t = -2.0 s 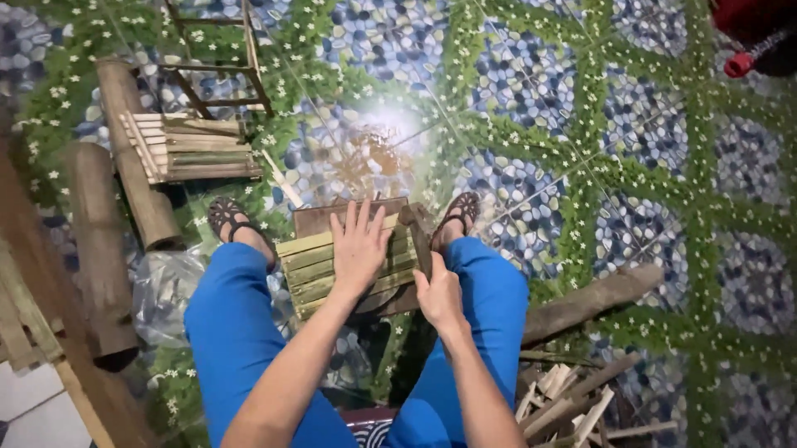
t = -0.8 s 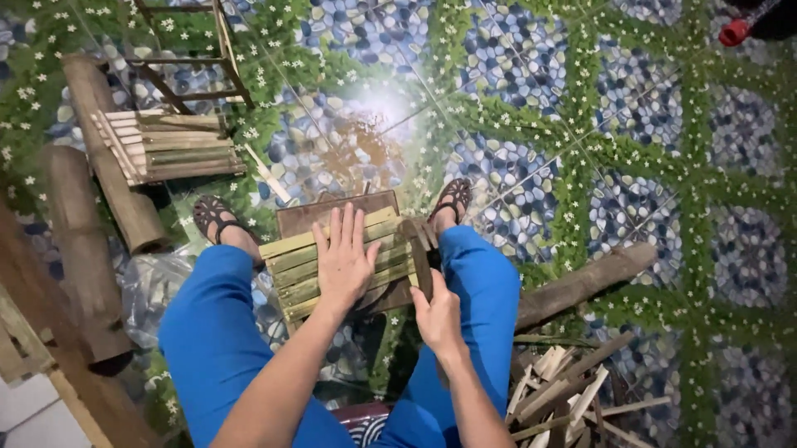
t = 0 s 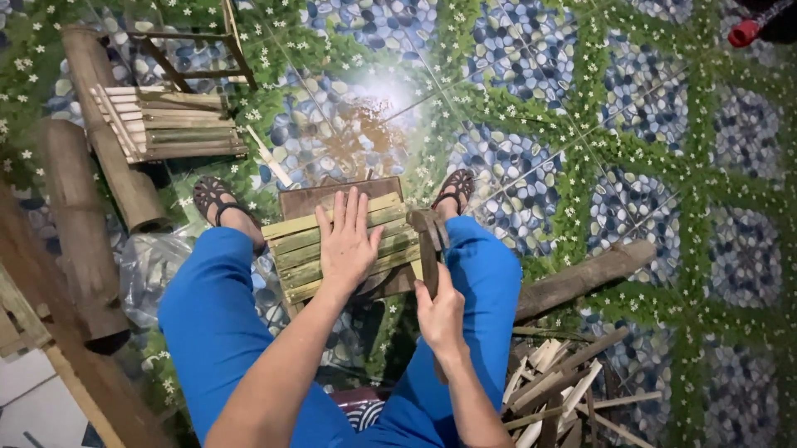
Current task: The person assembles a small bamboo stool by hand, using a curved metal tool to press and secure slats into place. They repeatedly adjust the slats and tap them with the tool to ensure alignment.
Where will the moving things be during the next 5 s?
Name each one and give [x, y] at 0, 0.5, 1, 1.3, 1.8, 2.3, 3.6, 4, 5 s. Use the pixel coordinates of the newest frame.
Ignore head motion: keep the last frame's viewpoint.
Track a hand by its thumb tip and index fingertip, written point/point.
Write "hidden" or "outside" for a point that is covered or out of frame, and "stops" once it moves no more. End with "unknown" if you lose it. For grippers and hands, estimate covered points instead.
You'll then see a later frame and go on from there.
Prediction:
claw hammer with wooden handle: [431, 273] [430, 269] [428, 276] [434, 279] [432, 282] [433, 291] [427, 302] [384, 291] [384, 286]
small green bamboo slatted stool: [340, 249] [341, 249] [343, 245] [344, 248] [341, 250] [341, 250] [343, 253] [350, 242] [358, 237]
left hand: [385, 228]/[364, 195] [384, 228]/[364, 196] [374, 233]/[348, 198] [373, 236]/[344, 199] [376, 238]/[345, 202] [374, 236]/[344, 201] [369, 237]/[340, 201] [268, 225]/[287, 237] [283, 219]/[287, 223]
right hand: [419, 282]/[425, 262] [418, 274]/[425, 254] [414, 286]/[424, 263] [422, 293]/[433, 267] [419, 291]/[429, 269] [421, 299]/[429, 278] [417, 312]/[424, 292] [372, 302]/[376, 279] [376, 297]/[374, 287]

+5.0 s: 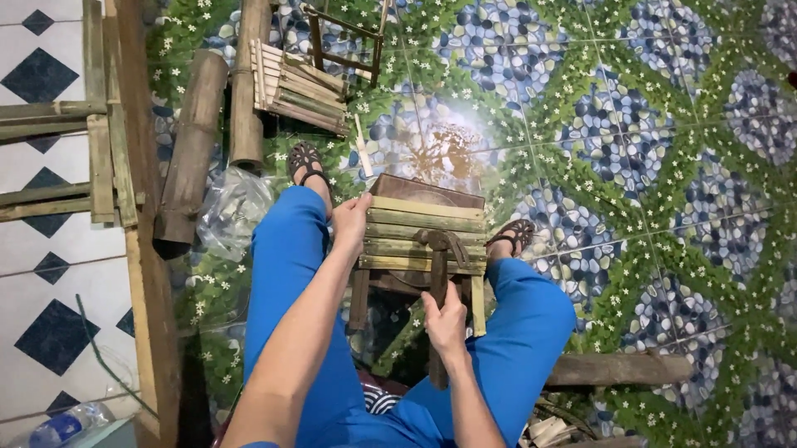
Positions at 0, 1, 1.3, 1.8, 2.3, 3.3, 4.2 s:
left hand: [368, 199]/[368, 205] [367, 212]/[360, 216] [366, 221]/[360, 219] [371, 229]/[368, 229] [370, 235]/[363, 237] [374, 259]/[365, 245] [370, 240]/[351, 219]

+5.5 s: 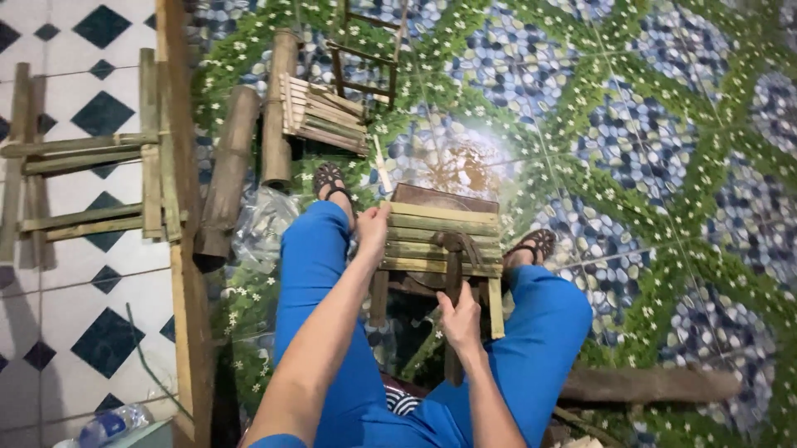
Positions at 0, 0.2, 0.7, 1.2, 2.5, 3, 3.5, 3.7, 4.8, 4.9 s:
claw hammer with wooden handle: [453, 287] [452, 286] [448, 288] [455, 291] [503, 271] [503, 273] [503, 273] [505, 275] [508, 312] [506, 310]
left hand: [387, 206]/[387, 215] [388, 209]/[388, 218] [386, 210]/[383, 214] [422, 221]/[409, 192] [470, 235]/[462, 196] [473, 234]/[463, 197] [473, 234]/[463, 196] [473, 235]/[463, 196] [476, 260]/[466, 223] [476, 262]/[466, 224]
right hand: [442, 298]/[447, 287] [440, 293]/[446, 287] [442, 293]/[446, 287] [441, 296]/[445, 299] [490, 275]/[505, 260] [492, 278]/[503, 268] [491, 276]/[503, 267] [492, 278]/[499, 270] [496, 312]/[501, 303] [493, 309]/[501, 299]

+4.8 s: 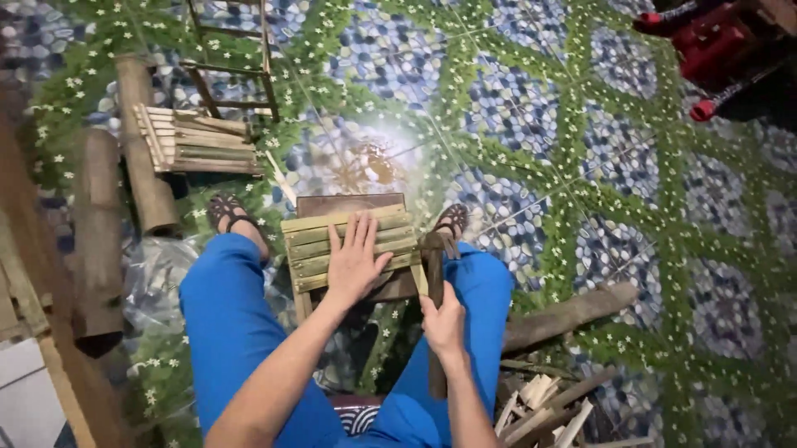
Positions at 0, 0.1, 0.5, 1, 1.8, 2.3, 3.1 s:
claw hammer with wooden handle: [436, 294] [433, 293] [433, 296] [435, 307] [432, 308] [419, 312] [420, 314]
left hand: [394, 254]/[375, 221] [395, 255]/[376, 221] [396, 254]/[376, 220] [394, 255]/[377, 217] [290, 227]/[298, 237] [294, 230]/[282, 252] [296, 225]/[288, 248]
right hand: [425, 297]/[428, 288] [421, 296]/[427, 284] [421, 299]/[430, 281] [425, 309]/[426, 298] [418, 305]/[422, 305] [405, 309]/[400, 301] [405, 309]/[401, 304]

